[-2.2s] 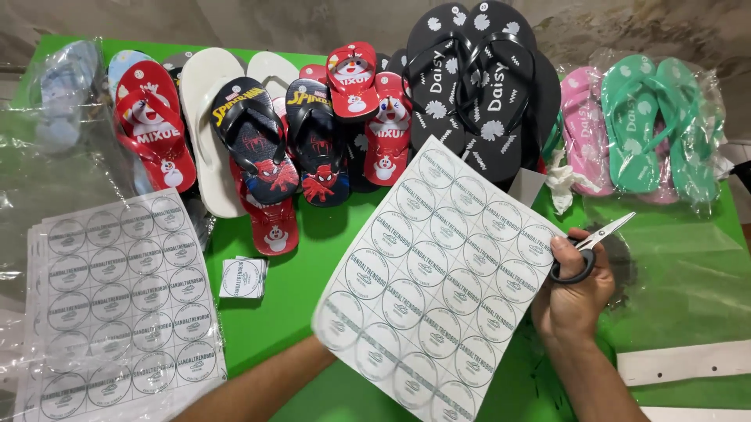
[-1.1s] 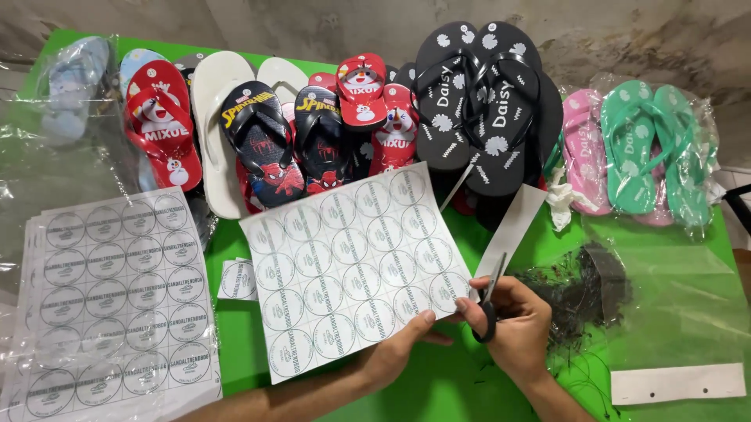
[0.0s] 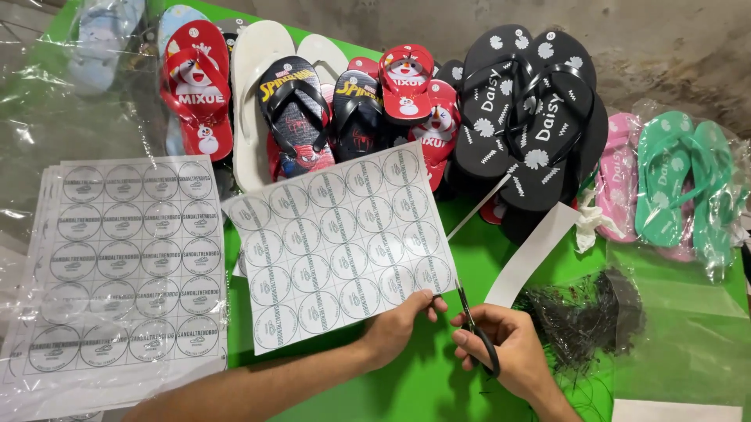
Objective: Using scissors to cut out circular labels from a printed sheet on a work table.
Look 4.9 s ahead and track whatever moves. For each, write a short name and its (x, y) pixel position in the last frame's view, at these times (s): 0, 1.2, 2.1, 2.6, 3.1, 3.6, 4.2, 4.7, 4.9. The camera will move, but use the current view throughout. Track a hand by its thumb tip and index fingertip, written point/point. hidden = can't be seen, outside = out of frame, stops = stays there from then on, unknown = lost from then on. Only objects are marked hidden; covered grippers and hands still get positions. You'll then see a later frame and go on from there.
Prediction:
white sheet of circular labels: (343, 247) (366, 235) (324, 237) (323, 235) (322, 237) (321, 241) stops
black-handled scissors: (471, 322) (490, 320) (454, 333) stops
left hand: (423, 289)/(437, 317) (451, 313)/(459, 319) (429, 281)/(435, 295) (429, 281)/(437, 294) (429, 280)/(436, 292) (430, 280)/(436, 303) stops
right hand: (453, 335)/(452, 326) (461, 324)/(473, 302) (434, 344)/(438, 333) stops

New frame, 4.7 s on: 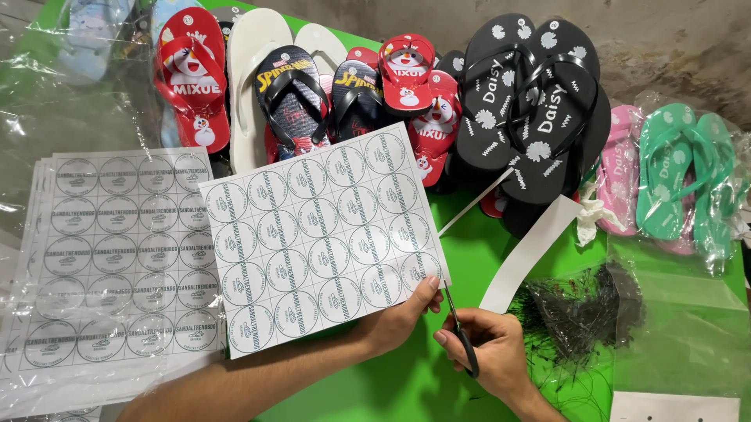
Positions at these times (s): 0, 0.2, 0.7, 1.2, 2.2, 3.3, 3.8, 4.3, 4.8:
left hand: (434, 277)/(439, 300) (434, 278)/(440, 299) (435, 279)/(440, 300) (437, 282)/(440, 304) (438, 284)/(440, 308) (439, 286)/(441, 310) stops

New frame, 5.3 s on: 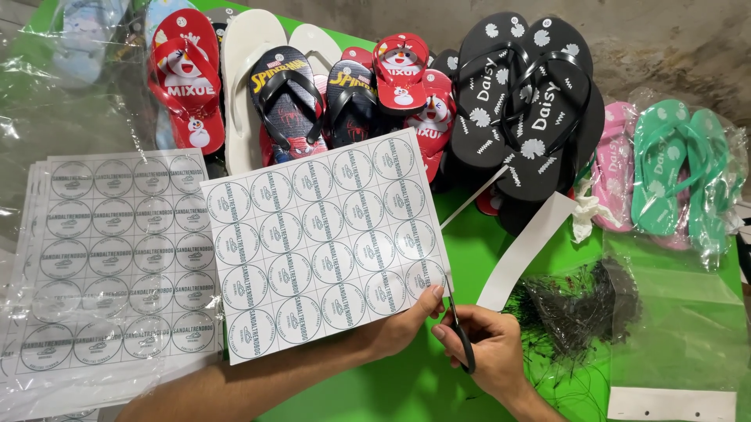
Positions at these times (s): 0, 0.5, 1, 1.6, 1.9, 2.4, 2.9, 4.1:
white sheet of circular labels: (326, 241) (330, 242) (330, 242) (334, 241) (334, 241) (335, 241) (339, 230) (341, 233)
left hand: (438, 288)/(437, 310) (440, 289)/(437, 311) (441, 290)/(439, 311) (441, 292)/(436, 314) (442, 292)/(438, 314) (442, 291)/(441, 307) (420, 276)/(428, 302) (426, 284)/(431, 311)

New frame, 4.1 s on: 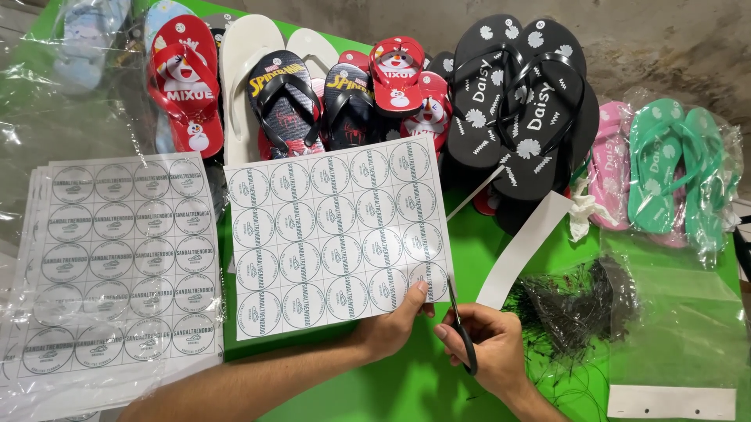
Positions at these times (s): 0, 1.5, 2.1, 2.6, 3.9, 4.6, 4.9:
white sheet of circular labels: (339, 234) (334, 251) (332, 253) (334, 253) (338, 253) stops
left hand: (424, 285)/(430, 311) (428, 293)/(436, 275) (429, 294)/(434, 278) (430, 297)/(437, 277) (431, 298)/(444, 282) stops

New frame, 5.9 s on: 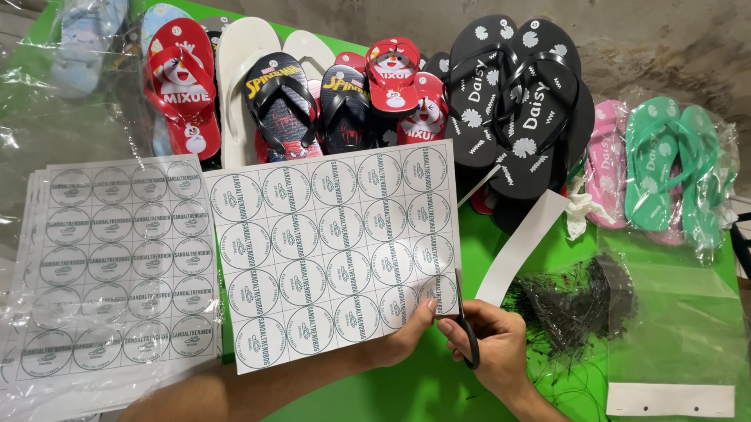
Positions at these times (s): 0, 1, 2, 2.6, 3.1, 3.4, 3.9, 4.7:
left hand: (433, 299)/(448, 284) (433, 301)/(446, 283) (436, 303)/(453, 292) (436, 303)/(450, 297) (438, 304)/(452, 297) (436, 304)/(449, 288) (437, 304)/(451, 298) (439, 304)/(452, 299)

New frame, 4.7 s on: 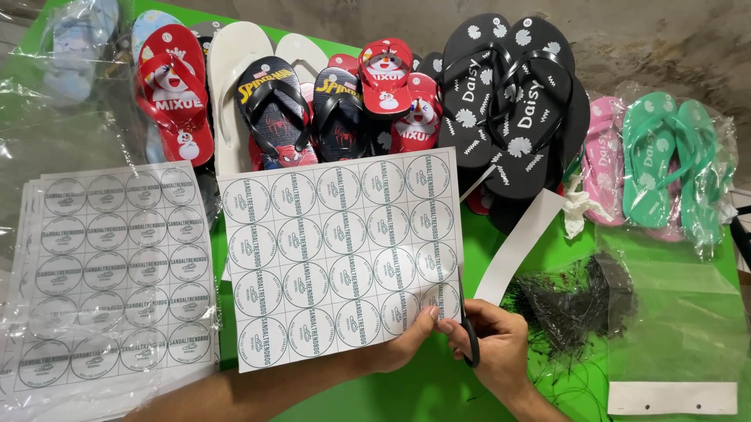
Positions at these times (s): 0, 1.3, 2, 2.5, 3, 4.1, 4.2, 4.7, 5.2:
left hand: (435, 307)/(449, 302) (439, 312)/(438, 330) (444, 318)/(441, 338) (442, 322)/(459, 335) (442, 319)/(443, 336) (442, 318)/(458, 336) (441, 318)/(456, 334) (444, 320)/(461, 342) (445, 320)/(467, 332)

